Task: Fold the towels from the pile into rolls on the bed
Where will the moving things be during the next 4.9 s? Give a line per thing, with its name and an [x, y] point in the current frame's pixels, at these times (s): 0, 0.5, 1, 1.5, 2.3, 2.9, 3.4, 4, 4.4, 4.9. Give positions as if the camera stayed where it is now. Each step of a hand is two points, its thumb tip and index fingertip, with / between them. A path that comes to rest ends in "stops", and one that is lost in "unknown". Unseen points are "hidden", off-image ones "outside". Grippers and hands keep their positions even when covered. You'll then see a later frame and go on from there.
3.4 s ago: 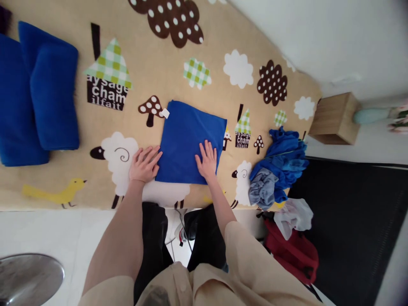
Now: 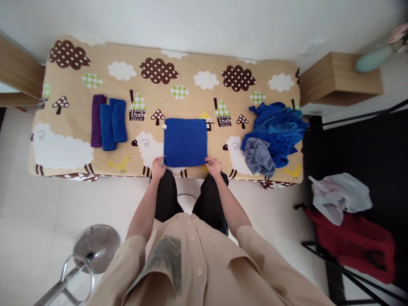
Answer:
left hand: [165, 166]/[166, 159] [164, 165]/[167, 163] [163, 169]/[167, 167] [165, 161]/[165, 159] [166, 161]/[166, 159] [172, 168]/[175, 162] [170, 165]/[175, 159] [166, 168]/[171, 163] [165, 164]/[166, 160] [165, 160]/[165, 157]

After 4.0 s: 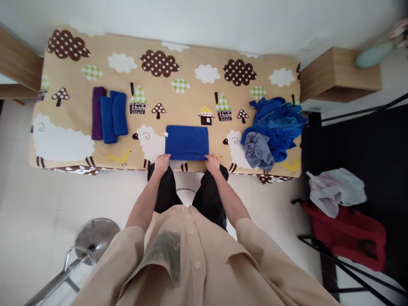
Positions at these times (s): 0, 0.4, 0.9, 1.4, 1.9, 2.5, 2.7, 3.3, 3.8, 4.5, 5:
left hand: [166, 160]/[172, 156] [165, 157]/[167, 153] [166, 153]/[165, 150] [166, 156]/[165, 152] [168, 155]/[169, 150] [168, 157]/[171, 149] [167, 156]/[171, 149] [166, 150]/[164, 146] [166, 151]/[164, 148] [171, 155]/[170, 146] [165, 154]/[168, 145]
right hand: [208, 160]/[204, 156] [208, 157]/[207, 154] [209, 153]/[209, 151] [209, 153]/[210, 151] [208, 157]/[205, 152] [207, 159]/[204, 150] [209, 157]/[206, 149] [209, 150]/[209, 149] [208, 153]/[209, 150] [205, 157]/[204, 149] [210, 156]/[207, 146]

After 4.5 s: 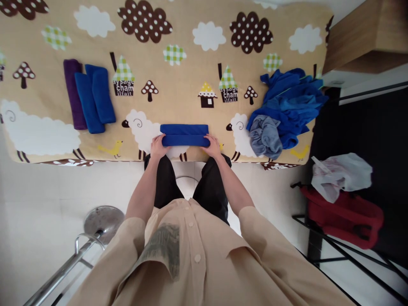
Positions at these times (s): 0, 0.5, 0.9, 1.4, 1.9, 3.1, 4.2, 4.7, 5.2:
blue towel with white tag: [185, 136] [185, 135] [185, 134] [184, 136] [185, 138] [130, 124] [93, 120] [86, 110] [86, 110]
left hand: [167, 146]/[165, 135] [160, 145]/[163, 134] [160, 140]/[160, 134] [160, 137]/[161, 141] [162, 142]/[158, 141] [110, 129]/[112, 124] [80, 127]/[58, 115] [142, 178]/[140, 167] [151, 192]/[154, 187]
right hand: [205, 146]/[204, 137] [210, 145]/[207, 134] [209, 139]/[208, 135] [208, 135]/[209, 143] [207, 138]/[208, 133] [139, 144]/[141, 137] [108, 143]/[109, 125] [182, 169]/[186, 162] [230, 167]/[230, 161]

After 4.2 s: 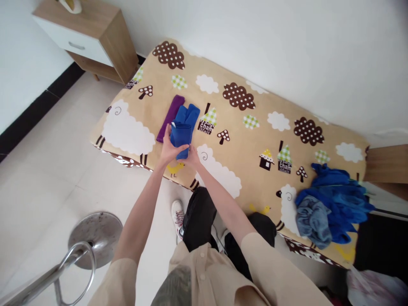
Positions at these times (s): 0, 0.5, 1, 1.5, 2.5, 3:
gray towel: [313, 220] [313, 220] [313, 220] [317, 212] [330, 224] [250, 242]
left hand: [186, 144]/[174, 129] [203, 209]/[200, 196] [220, 233]/[216, 226] [232, 249]/[226, 244] [237, 259]/[231, 249] [259, 272]/[244, 243]
right hand: [179, 159]/[187, 145] [242, 217]/[244, 210] [289, 237]/[288, 230] [322, 232]/[321, 224] [304, 236]/[303, 235] [246, 304]/[247, 301]

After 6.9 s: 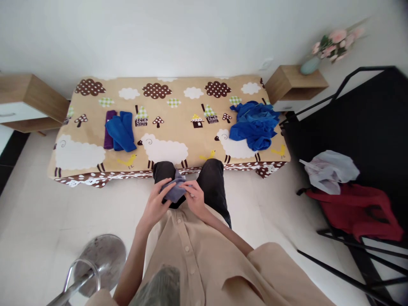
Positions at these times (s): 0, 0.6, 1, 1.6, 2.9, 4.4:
gray towel: [175, 190] [164, 193] [113, 209] [160, 180] [178, 157] [180, 128]
left hand: [168, 194]/[175, 185] [134, 200]/[142, 199] outside/[36, 225] [55, 190]/[64, 200] [82, 160]/[82, 159] [147, 160]/[143, 160]
right hand: [184, 189]/[179, 188] [172, 204]/[172, 203] [193, 186]/[186, 183] [250, 165]/[241, 153] [264, 154]/[263, 152] [221, 152]/[222, 150]

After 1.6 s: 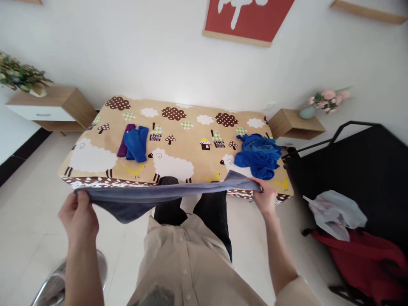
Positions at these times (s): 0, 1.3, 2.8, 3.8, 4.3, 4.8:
gray towel: [169, 193] [188, 174] [191, 147] [193, 145] [193, 152] [193, 159]
left hand: [86, 186]/[87, 197] [110, 162]/[109, 162] [156, 172]/[152, 172] [154, 155]/[154, 155] [152, 162]/[150, 163] [151, 173]/[149, 172]
right hand: [257, 191]/[249, 179] [271, 183]/[269, 181] [227, 175]/[228, 174] [228, 165]/[231, 166] [232, 173]/[238, 175] [233, 180]/[237, 180]

